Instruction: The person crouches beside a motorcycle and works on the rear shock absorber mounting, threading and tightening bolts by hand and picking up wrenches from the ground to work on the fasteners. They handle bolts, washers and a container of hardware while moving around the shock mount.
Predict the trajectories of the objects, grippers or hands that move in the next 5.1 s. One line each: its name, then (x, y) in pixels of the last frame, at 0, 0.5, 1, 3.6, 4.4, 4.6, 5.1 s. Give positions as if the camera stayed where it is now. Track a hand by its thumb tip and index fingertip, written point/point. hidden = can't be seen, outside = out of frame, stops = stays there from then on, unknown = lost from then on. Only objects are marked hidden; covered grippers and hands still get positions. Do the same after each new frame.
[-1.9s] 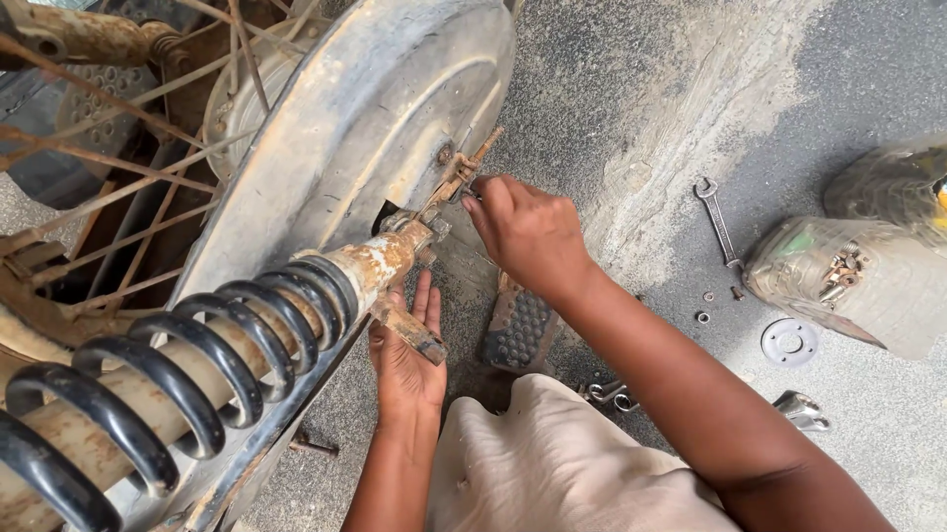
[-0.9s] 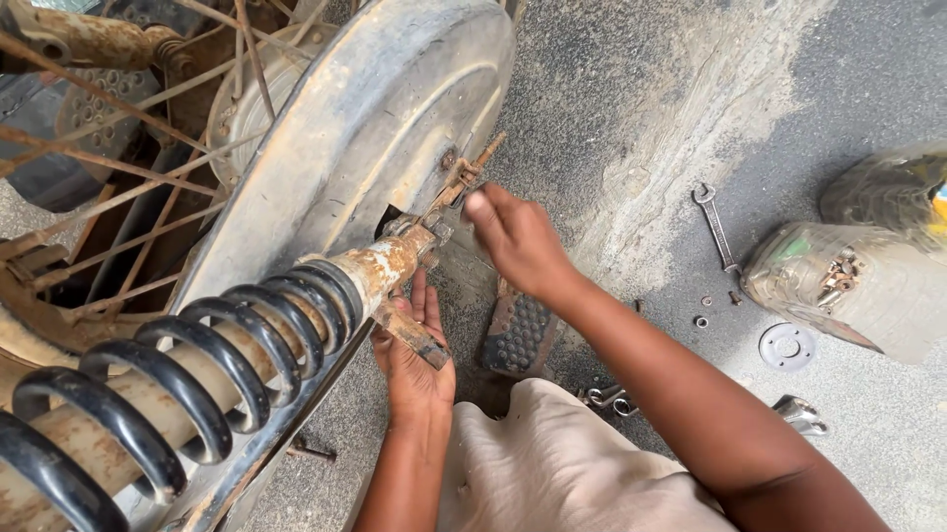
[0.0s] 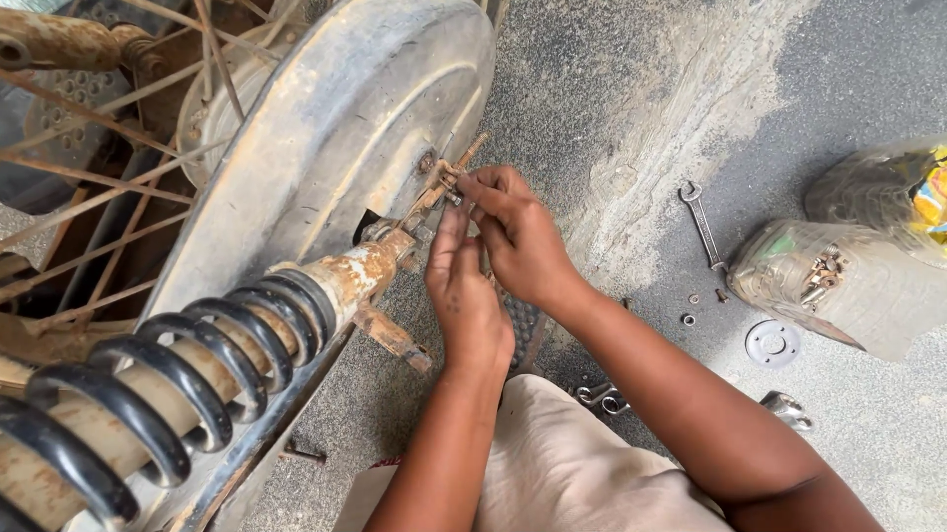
rusty steel bolt: (454, 194) (452, 199) (455, 204) (474, 187) (466, 198) stops
left hand: (468, 230)/(461, 196) (456, 237)/(451, 198) (467, 244)/(457, 209) (457, 426)/(445, 363) (503, 292)/(498, 251) (505, 279)/(505, 244) (504, 308)/(486, 254)
right hand: (483, 213)/(460, 183) (465, 212)/(463, 185) (455, 212)/(462, 212) (466, 186)/(473, 196) (465, 195)/(484, 199) (473, 195)/(488, 203) (460, 204)/(480, 198)

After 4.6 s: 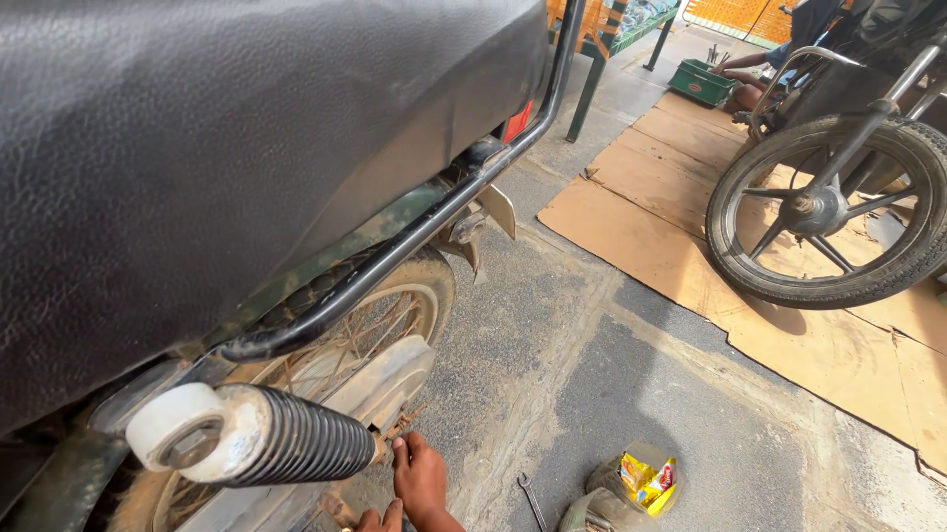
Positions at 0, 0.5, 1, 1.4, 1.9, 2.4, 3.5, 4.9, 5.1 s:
rusty steel bolt: (394, 439) (394, 440) (394, 440) hidden hidden hidden (398, 421) stops
left hand: (394, 529)/(396, 497) outside/(386, 497) outside/(385, 497) outside/(383, 496) outside/(385, 494) (402, 519)/(391, 481) stops
right hand: (396, 439)/(402, 447) (393, 441)/(402, 440) (399, 436)/(395, 451) (402, 432)/(407, 445) (407, 427)/(403, 443) (415, 414)/(421, 420) (395, 419)/(403, 421) (401, 410)/(397, 425) (397, 413)/(399, 417)

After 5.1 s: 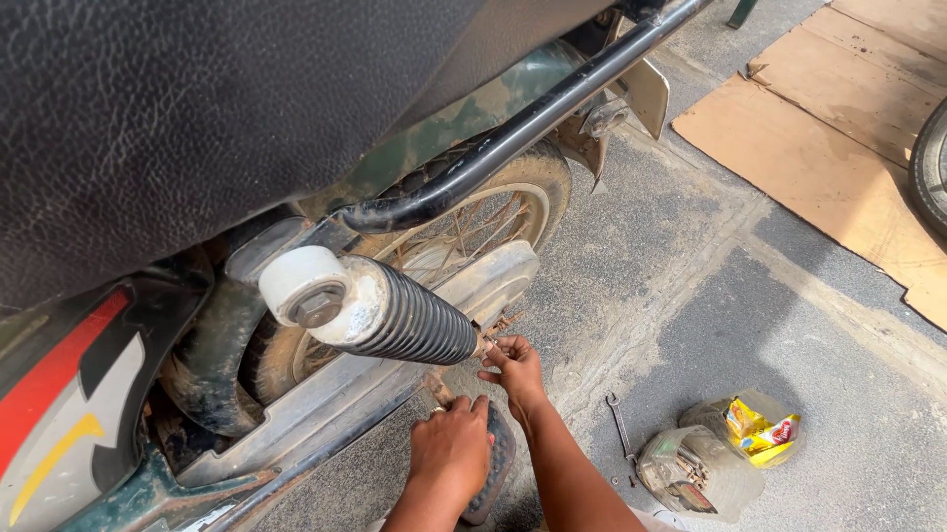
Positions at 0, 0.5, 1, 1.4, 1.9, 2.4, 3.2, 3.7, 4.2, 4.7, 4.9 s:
rusty steel bolt: (490, 343) (491, 344) (493, 339) (499, 347) (501, 355) (502, 354) (502, 360) hidden hidden hidden hidden
left hand: (486, 441)/(478, 401) (486, 439)/(477, 404) (488, 437)/(477, 409) (489, 444)/(479, 405) (486, 457)/(481, 407) (490, 455)/(480, 412) (494, 454)/(482, 424) (494, 454)/(485, 415) stops
right hand: (491, 340)/(492, 344) (496, 341)/(494, 344) (498, 342)/(493, 352) (506, 344)/(490, 360) (493, 355)/(496, 357) (503, 350)/(494, 370) (509, 355)/(499, 369) (502, 354)/(500, 360) (504, 342)/(493, 361) stops

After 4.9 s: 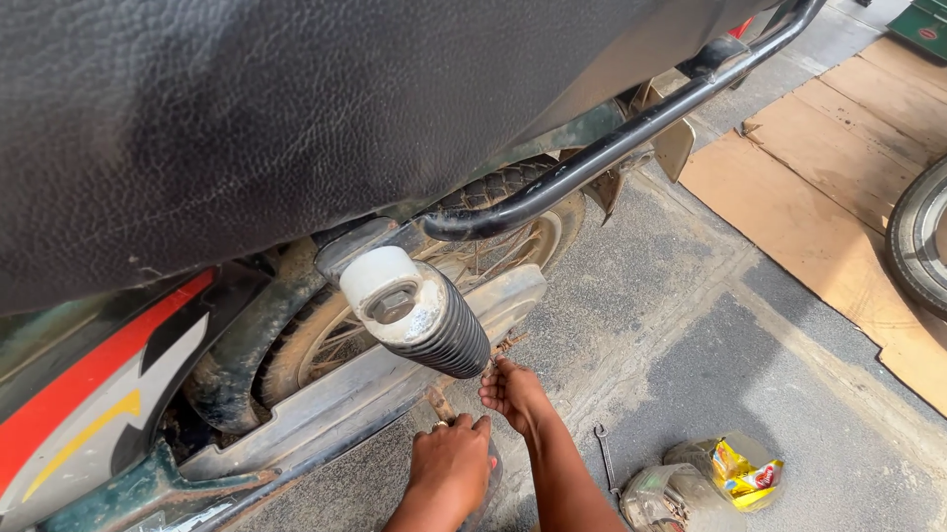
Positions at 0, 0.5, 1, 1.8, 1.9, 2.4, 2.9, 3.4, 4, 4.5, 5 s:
right hand: (500, 357)/(488, 373) (505, 357)/(493, 372) (508, 357)/(496, 368) (500, 364)/(498, 367) (503, 360)/(499, 365) (495, 363)/(495, 366) (499, 358)/(490, 371) (507, 356)/(492, 375) (506, 359)/(496, 373) (502, 371)/(498, 370) (575, 394)/(569, 396)

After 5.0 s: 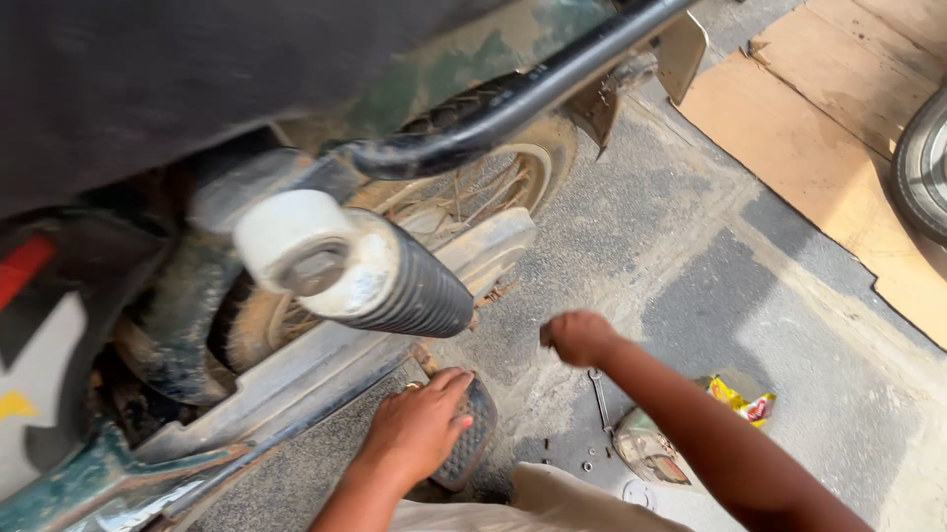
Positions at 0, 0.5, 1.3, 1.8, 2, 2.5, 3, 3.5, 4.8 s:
short dark screw: (546, 443) hidden hidden hidden (512, 301) (503, 286) stops
left hand: (466, 422)/(465, 377) (459, 430)/(474, 363) (456, 430)/(471, 362) (454, 431)/(465, 363) (455, 433)/(467, 365) (424, 414)/(404, 383) (389, 370)/(380, 357) (391, 378)/(375, 370) (395, 373)/(395, 367)
right hand: (556, 342)/(550, 344) (584, 427)/(571, 404) (552, 438)/(545, 427) (499, 350)/(499, 347) (487, 306)/(482, 305) (488, 292)/(484, 291) (492, 297)/(488, 298) stops

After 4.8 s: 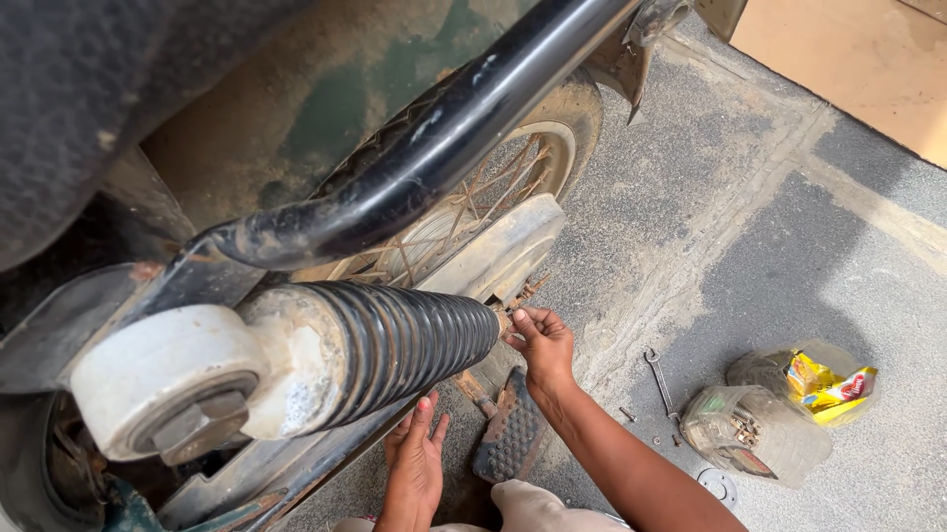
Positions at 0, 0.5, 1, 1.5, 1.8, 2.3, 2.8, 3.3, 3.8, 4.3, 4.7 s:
left hand: (424, 405)/(424, 396) (420, 406)/(420, 400) (420, 405)/(425, 402) (421, 404)/(424, 399) (421, 405)/(424, 398) (420, 406)/(426, 402) (414, 404)/(410, 417) (452, 435)/(436, 406) (428, 490)/(421, 426) (464, 445)/(466, 424) (466, 481)/(435, 482)
right hand: (518, 313)/(518, 313) (516, 314)/(516, 315) (515, 313)/(513, 316) (522, 305)/(512, 323) (529, 305)/(512, 327) (510, 316)/(524, 316) (520, 307)/(514, 331) (515, 301)/(512, 318) (534, 331)/(543, 328) (512, 367)/(519, 353) (506, 355)/(522, 338)

